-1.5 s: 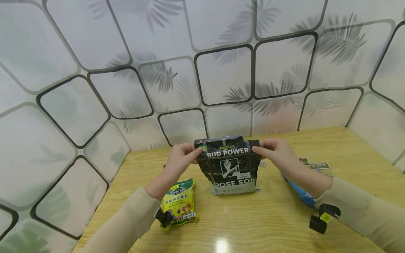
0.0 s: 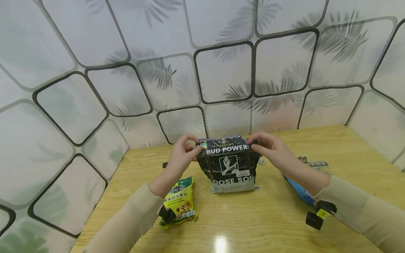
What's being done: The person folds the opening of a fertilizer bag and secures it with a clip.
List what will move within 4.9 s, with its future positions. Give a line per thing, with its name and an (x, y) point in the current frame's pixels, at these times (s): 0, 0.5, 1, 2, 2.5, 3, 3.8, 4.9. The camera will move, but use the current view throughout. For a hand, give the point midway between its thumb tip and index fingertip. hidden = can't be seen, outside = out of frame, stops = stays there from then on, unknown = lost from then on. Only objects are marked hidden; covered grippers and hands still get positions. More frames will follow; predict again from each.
left hand: (201, 144) (202, 148) (202, 150) (204, 154) (204, 154) (204, 154) (206, 155) (199, 160)

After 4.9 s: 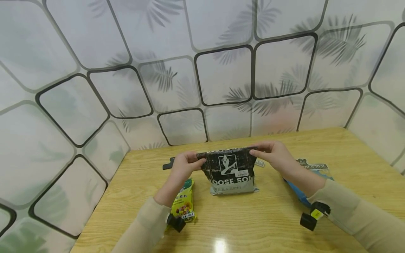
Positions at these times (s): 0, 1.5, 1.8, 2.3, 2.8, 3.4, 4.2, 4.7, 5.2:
right hand: (249, 150) (250, 150) (252, 149) (253, 145) (254, 143) (255, 144) (255, 145) (256, 140) (256, 140)

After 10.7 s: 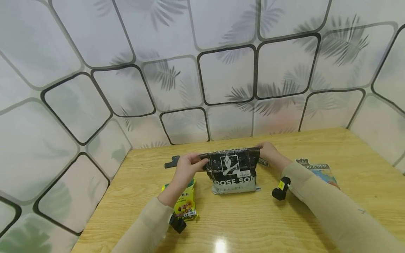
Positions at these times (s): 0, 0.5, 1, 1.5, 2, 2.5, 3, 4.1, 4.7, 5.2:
piano-key patterned bag clip: (262, 162) (262, 160) (261, 157) (261, 155) (261, 155) (261, 156) (261, 156) (261, 152) (259, 150) (257, 148)
right hand: (253, 151) (254, 149) (258, 147) (256, 145) (258, 145) (259, 147) (259, 146) (257, 145) (255, 143) (254, 142)

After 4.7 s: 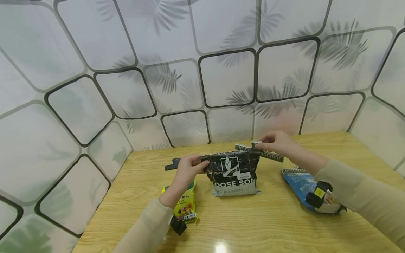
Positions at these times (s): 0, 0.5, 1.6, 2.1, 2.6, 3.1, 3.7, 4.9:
piano-key patterned bag clip: (259, 153) (257, 151) (255, 143) (251, 145) (245, 145) (239, 150) (236, 151) (232, 151)
right hand: (256, 146) (254, 145) (252, 138) (248, 139) (243, 141) (238, 146) (235, 149) (231, 149)

